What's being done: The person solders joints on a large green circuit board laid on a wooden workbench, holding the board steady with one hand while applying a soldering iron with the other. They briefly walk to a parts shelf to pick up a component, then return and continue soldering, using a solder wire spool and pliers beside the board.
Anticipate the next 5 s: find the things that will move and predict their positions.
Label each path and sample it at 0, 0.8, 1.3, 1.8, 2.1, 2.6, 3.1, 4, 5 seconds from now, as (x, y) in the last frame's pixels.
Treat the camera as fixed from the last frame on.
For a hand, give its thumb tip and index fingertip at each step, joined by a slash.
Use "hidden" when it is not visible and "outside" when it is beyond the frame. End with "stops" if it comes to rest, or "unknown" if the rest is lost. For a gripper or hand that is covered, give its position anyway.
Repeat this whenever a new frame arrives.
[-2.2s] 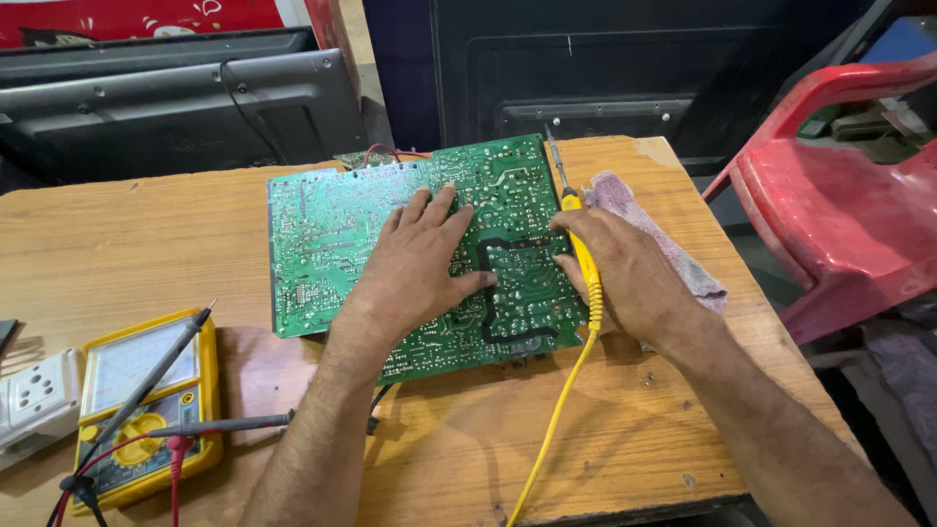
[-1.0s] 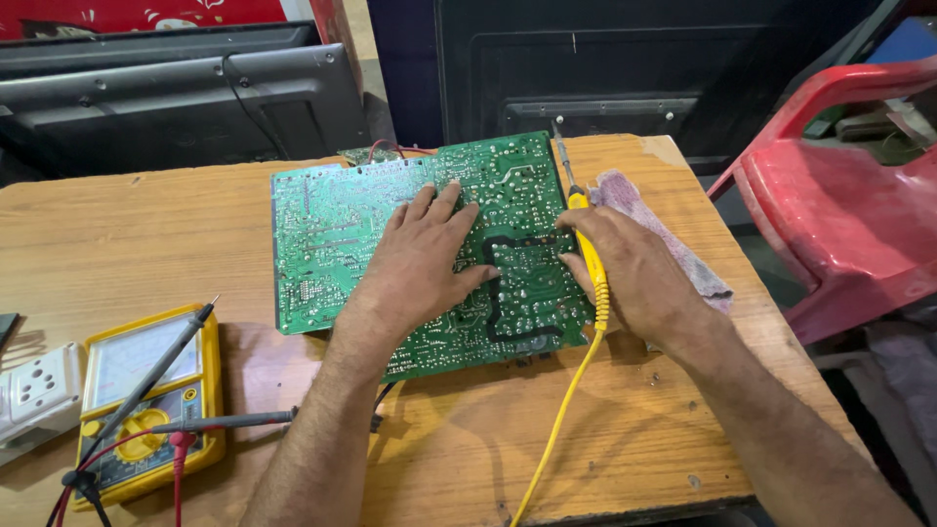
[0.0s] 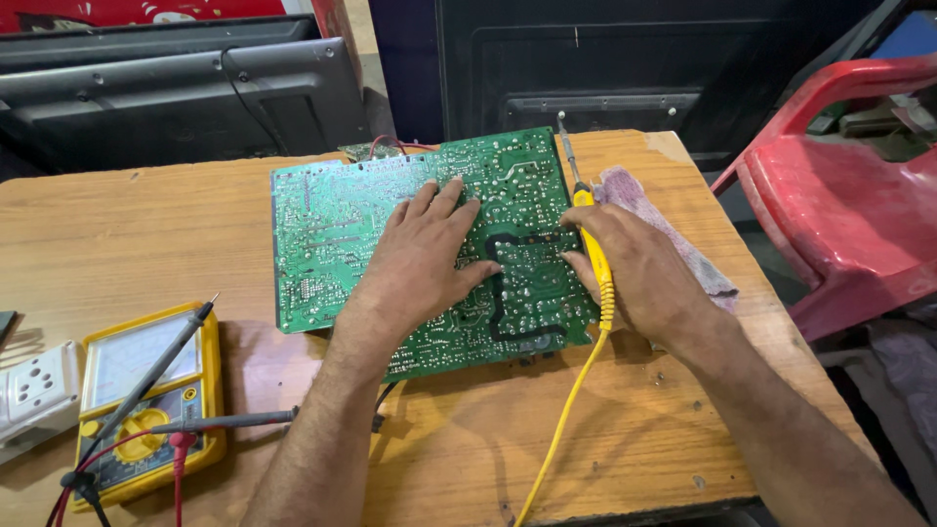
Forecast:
yellow soldering iron: (590, 234) (706, 342) (691, 377) (682, 373) (680, 374) (661, 385) (647, 388) (703, 307) (717, 338)
right hand: (567, 259)/(567, 217) (688, 335)/(690, 301) (670, 374)/(680, 346) (658, 372)/(669, 343) (658, 376)/(664, 342) (636, 383)/(636, 348) (625, 386)/(620, 344) (669, 312)/(663, 286) (727, 327)/(693, 311)

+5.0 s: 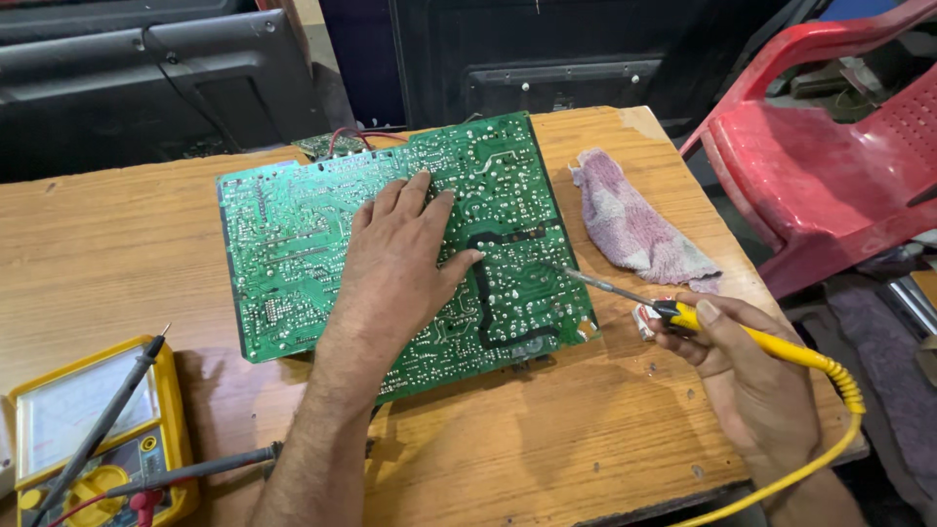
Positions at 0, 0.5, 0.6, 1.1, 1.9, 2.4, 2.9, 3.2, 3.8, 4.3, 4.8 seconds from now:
yellow soldering iron: (706, 324) (698, 320) (698, 320) (702, 320) (677, 494) (714, 445) (687, 373) (683, 366) (688, 290) (665, 199) (687, 256)
right hand: (716, 312)/(680, 297) (706, 306)/(674, 294) (706, 305)/(674, 295) (708, 312)/(682, 297) (655, 494)/(659, 469) (696, 448)/(712, 418) (667, 378)/(663, 346) (663, 369)/(658, 340) (656, 310)/(634, 274) (617, 231)/(599, 219) (653, 273)/(638, 253)

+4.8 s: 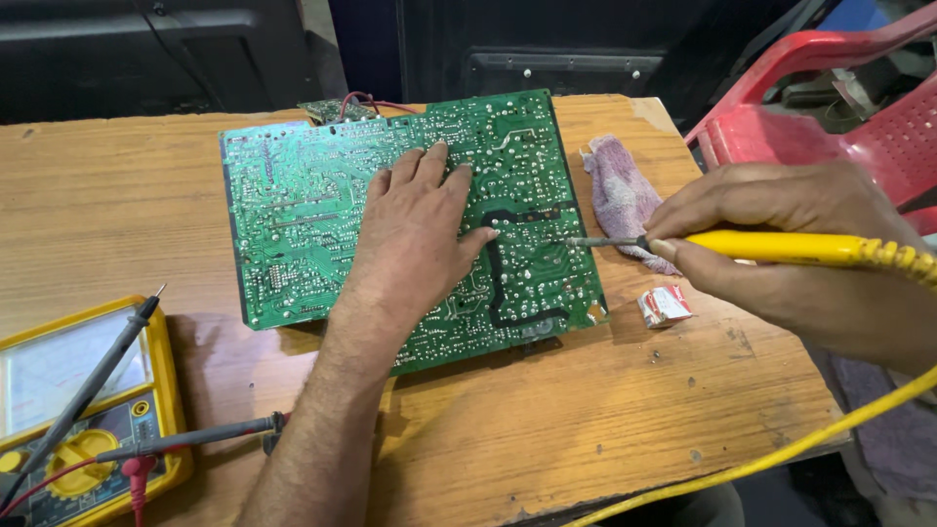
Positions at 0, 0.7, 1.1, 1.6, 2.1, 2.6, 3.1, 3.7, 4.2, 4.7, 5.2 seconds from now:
yellow soldering iron: (710, 243) (718, 296) (712, 314) (684, 345) (689, 344) (704, 330) (732, 474) (684, 482) (707, 349) (707, 337) (715, 321)
right hand: (675, 258)/(660, 237) (702, 309)/(683, 277) (699, 334)/(675, 299) (669, 373)/(625, 329) (678, 370)/(642, 326) (678, 349)/(664, 307) (716, 460)/(721, 446) (663, 470)/(670, 454) (692, 350)/(700, 325) (695, 336)/(695, 310) (700, 340)/(688, 298)

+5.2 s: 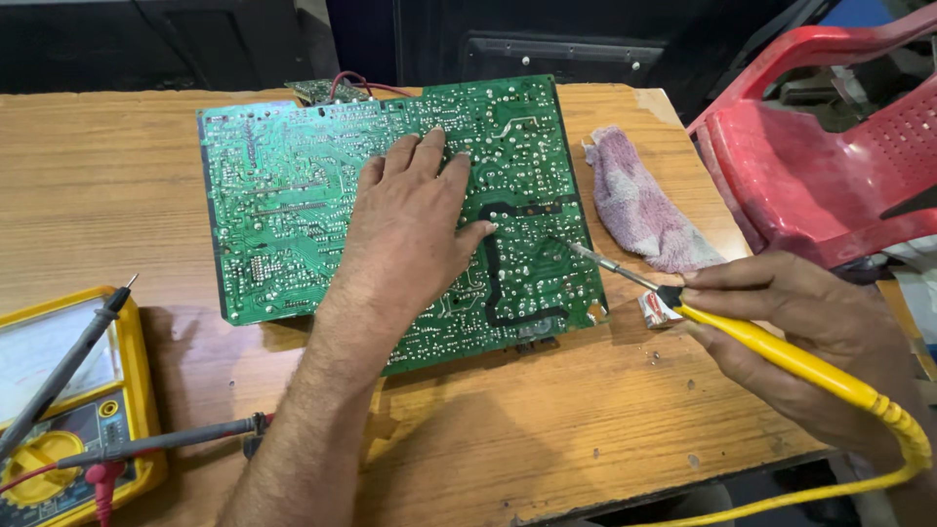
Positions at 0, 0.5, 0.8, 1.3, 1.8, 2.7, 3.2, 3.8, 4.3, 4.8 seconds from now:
yellow soldering iron: (720, 324) (712, 327) (704, 338) (713, 334) (714, 319) (729, 290) (727, 292) (736, 289) (730, 299) (711, 338)
right hand: (703, 343)/(693, 299) (698, 354)/(677, 302) (687, 360)/(664, 311) (699, 361)/(675, 306) (694, 340)/(683, 294) (709, 294)/(698, 263) (710, 303)/(696, 266) (727, 300)/(715, 268) (718, 326)/(699, 282) (710, 349)/(667, 311)

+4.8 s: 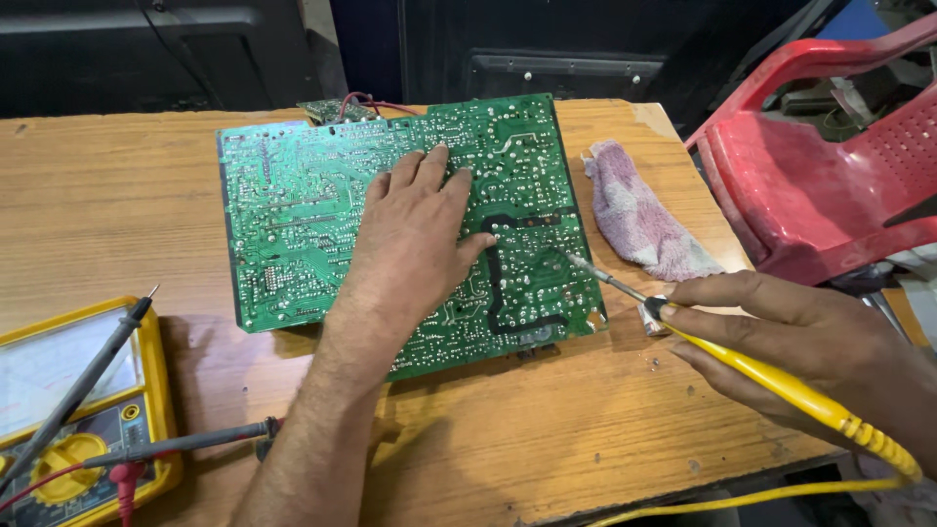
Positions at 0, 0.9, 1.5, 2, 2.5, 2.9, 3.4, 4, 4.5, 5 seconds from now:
yellow soldering iron: (709, 344) (703, 339) (716, 317) (700, 334) (726, 284) (722, 297) (712, 319) (718, 299) (741, 461) (739, 453)
right hand: (708, 355)/(665, 318) (688, 357)/(679, 310) (693, 319)/(687, 282) (678, 346)/(677, 304) (706, 283)/(693, 262) (706, 296)/(697, 272) (697, 328)/(690, 292) (693, 301)/(686, 272) (742, 447)/(738, 417) (721, 461)/(748, 431)

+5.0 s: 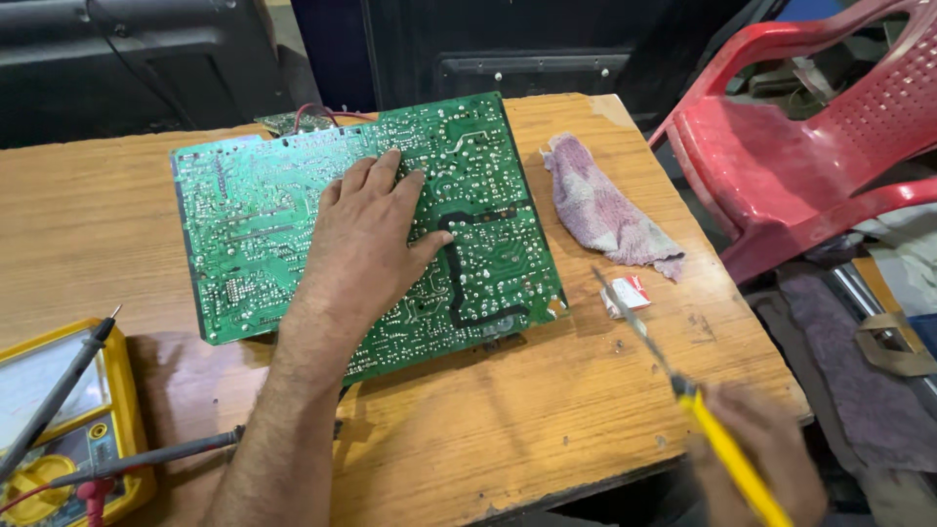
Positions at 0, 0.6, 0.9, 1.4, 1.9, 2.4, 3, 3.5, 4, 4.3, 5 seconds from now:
yellow soldering iron: (707, 426) (689, 258) (687, 261) (681, 261) (683, 240) (683, 248) (686, 238) (682, 248) (683, 246) (683, 243) (676, 268)
left hand: (446, 242)/(414, 171) (447, 242)/(415, 176) (447, 242)/(415, 174) (447, 242)/(415, 173) (448, 242)/(414, 173) (448, 242)/(416, 174) (449, 243)/(415, 174) (447, 244)/(415, 174) (448, 243)/(415, 173) (446, 244)/(414, 176) (481, 241)/(449, 236)
right hand: (692, 435)/(714, 404) (698, 253)/(674, 245) (693, 259)/(674, 252) (687, 260)/(669, 251) (679, 249)/(665, 230) (677, 267)/(657, 239) (685, 245)/(659, 233) (684, 274)/(653, 248) (685, 265)/(656, 243) (683, 259)/(655, 241) (669, 292)/(640, 264)

